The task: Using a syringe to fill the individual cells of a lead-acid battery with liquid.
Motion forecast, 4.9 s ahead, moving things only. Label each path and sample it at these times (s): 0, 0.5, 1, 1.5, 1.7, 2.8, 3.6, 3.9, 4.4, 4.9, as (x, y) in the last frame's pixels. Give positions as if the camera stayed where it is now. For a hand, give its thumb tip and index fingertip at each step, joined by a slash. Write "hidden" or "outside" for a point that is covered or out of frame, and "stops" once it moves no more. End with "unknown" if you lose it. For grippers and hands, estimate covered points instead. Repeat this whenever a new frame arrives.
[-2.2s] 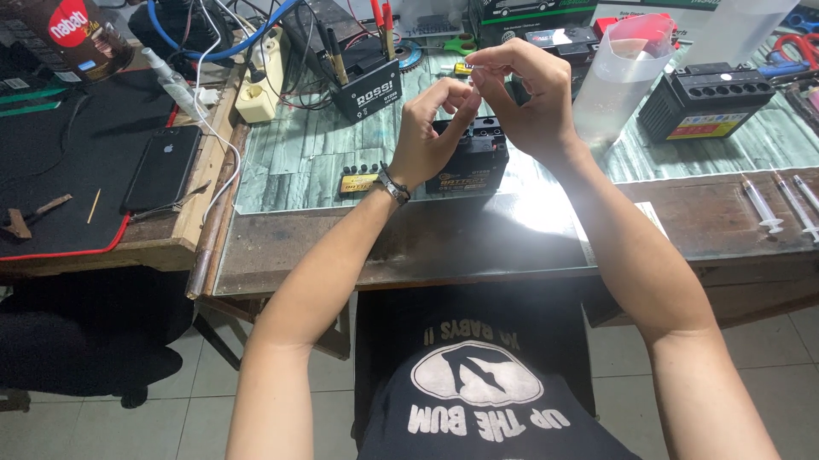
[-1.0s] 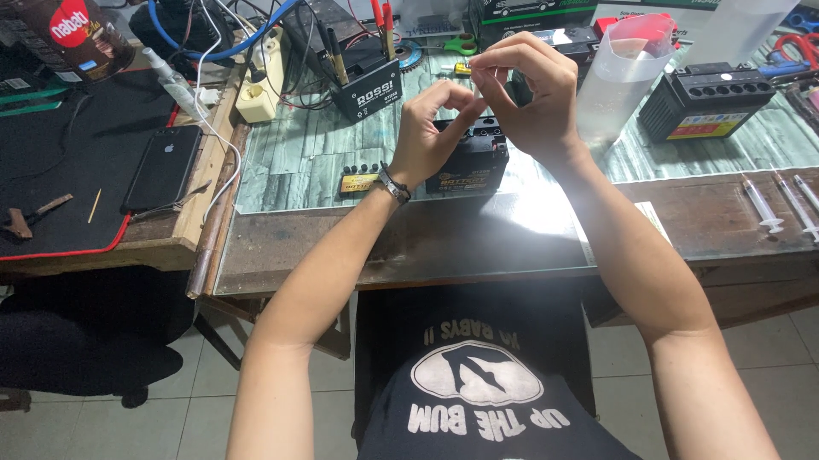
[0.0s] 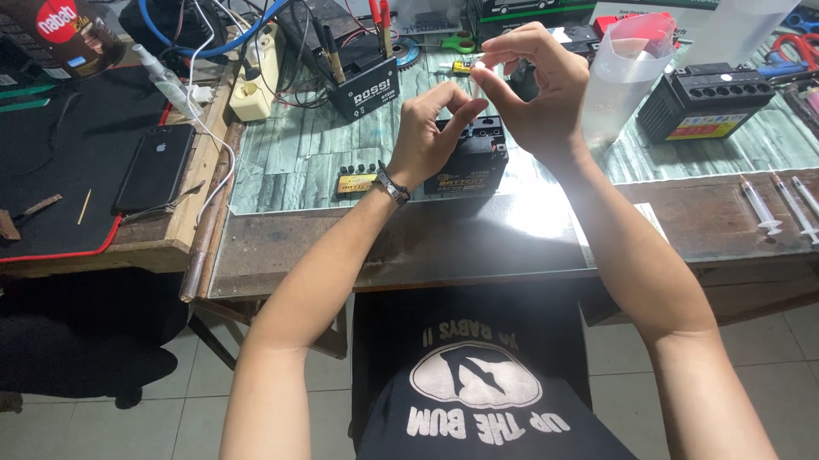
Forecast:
thin clear plastic syringe: (476, 89) (475, 90) (476, 88) (475, 83) (475, 82) (475, 77) (477, 69) stops
left hand: (482, 105)/(466, 119) (481, 104)/(465, 120) (480, 106)/(465, 121) (480, 105)/(463, 120) (481, 104)/(464, 121) (479, 106)/(463, 123) (479, 105)/(463, 124) (478, 105)/(462, 125) (476, 103)/(464, 118) (469, 100)/(475, 104)
right hand: (473, 67)/(486, 50) (472, 64)/(487, 51) (475, 59)/(492, 46) (472, 48)/(493, 34) (471, 44)/(495, 29) (475, 18)/outside outside outside (472, 38)/outside (470, 92)/outside

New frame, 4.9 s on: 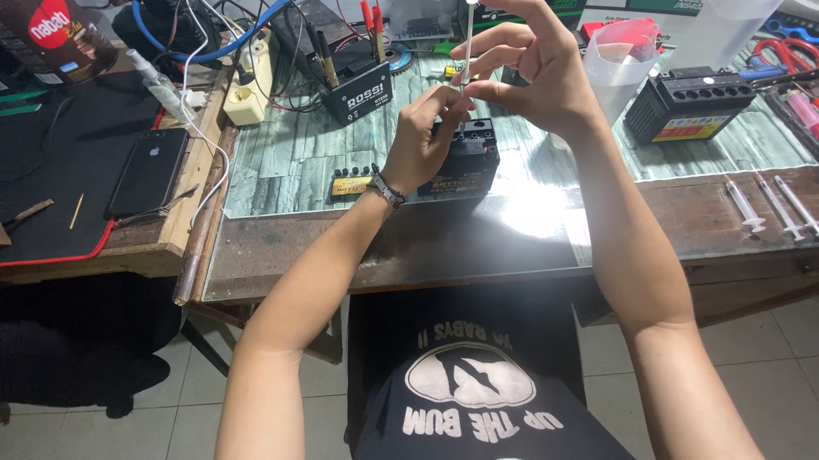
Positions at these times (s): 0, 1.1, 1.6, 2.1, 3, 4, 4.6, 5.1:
thin clear plastic syringe: (465, 74) (477, 72) (506, 46) (572, 32) (670, 10) hidden hidden (667, 14)
left hand: (462, 104)/(469, 108) (461, 102)/(471, 106) (446, 95)/(461, 81) (444, 94)/(461, 87) (447, 93)/(464, 90) stops
right hand: (463, 96)/(483, 5) (456, 83)/outside (503, 25)/outside outside outside unknown

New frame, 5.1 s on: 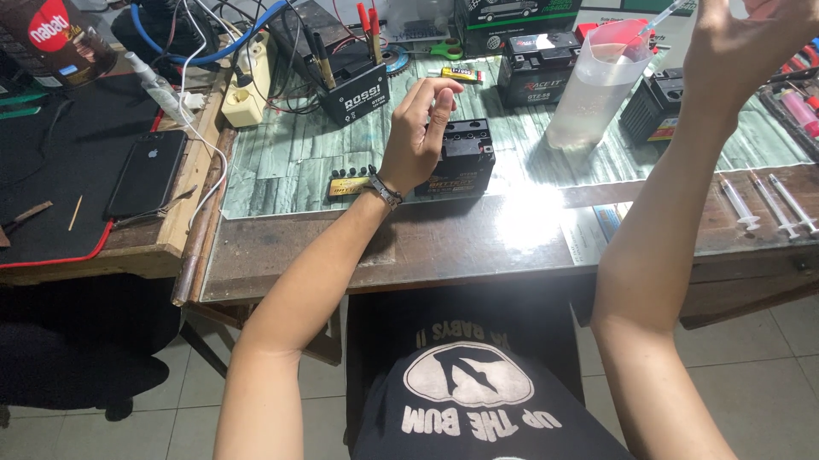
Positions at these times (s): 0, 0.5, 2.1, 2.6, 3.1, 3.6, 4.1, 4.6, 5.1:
thin clear plastic syringe: (663, 15) (664, 16) hidden (507, 48) (478, 75) (472, 82) (465, 89) stops
left hand: (446, 96)/(462, 95) (446, 95)/(462, 95) (440, 94)/(457, 89) (435, 90)/(453, 89) (438, 91)/(454, 88) (443, 92)/(457, 89) (461, 103)/(463, 108) (468, 107)/(459, 119) (469, 108)/(461, 118)
right hand: outside/(748, 2) outside/(757, 19) unknown

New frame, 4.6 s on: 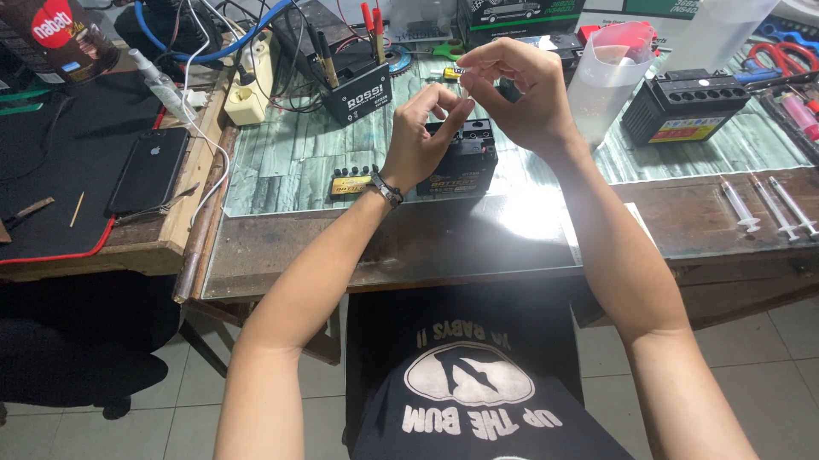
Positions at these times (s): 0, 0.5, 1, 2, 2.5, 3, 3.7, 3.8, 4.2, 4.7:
right hand: (462, 76)/(461, 67) (462, 72)/(463, 69) (461, 72)/(464, 69) (462, 69)/(466, 71) (461, 68)/(465, 70) (461, 68)/(465, 70) (461, 67)/(465, 71) (461, 68)/(465, 70) (462, 68)/(466, 70) (458, 67)/(487, 33)

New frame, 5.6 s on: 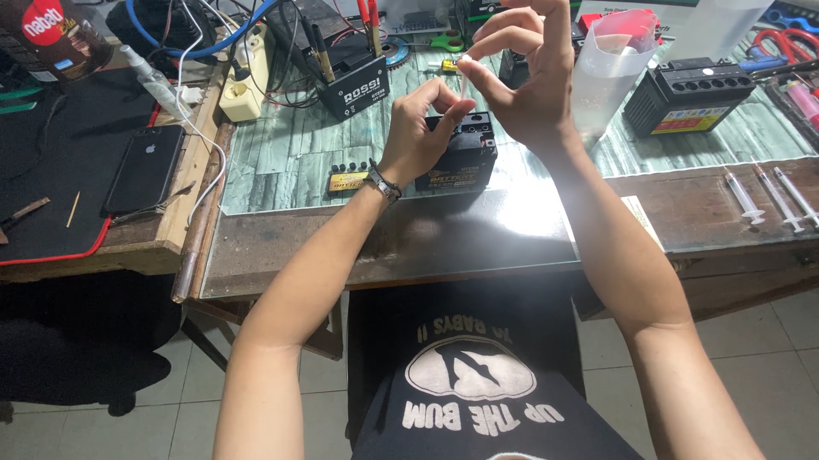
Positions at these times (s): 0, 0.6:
right hand: (455, 57)/(473, 63) (452, 60)/(481, 32)

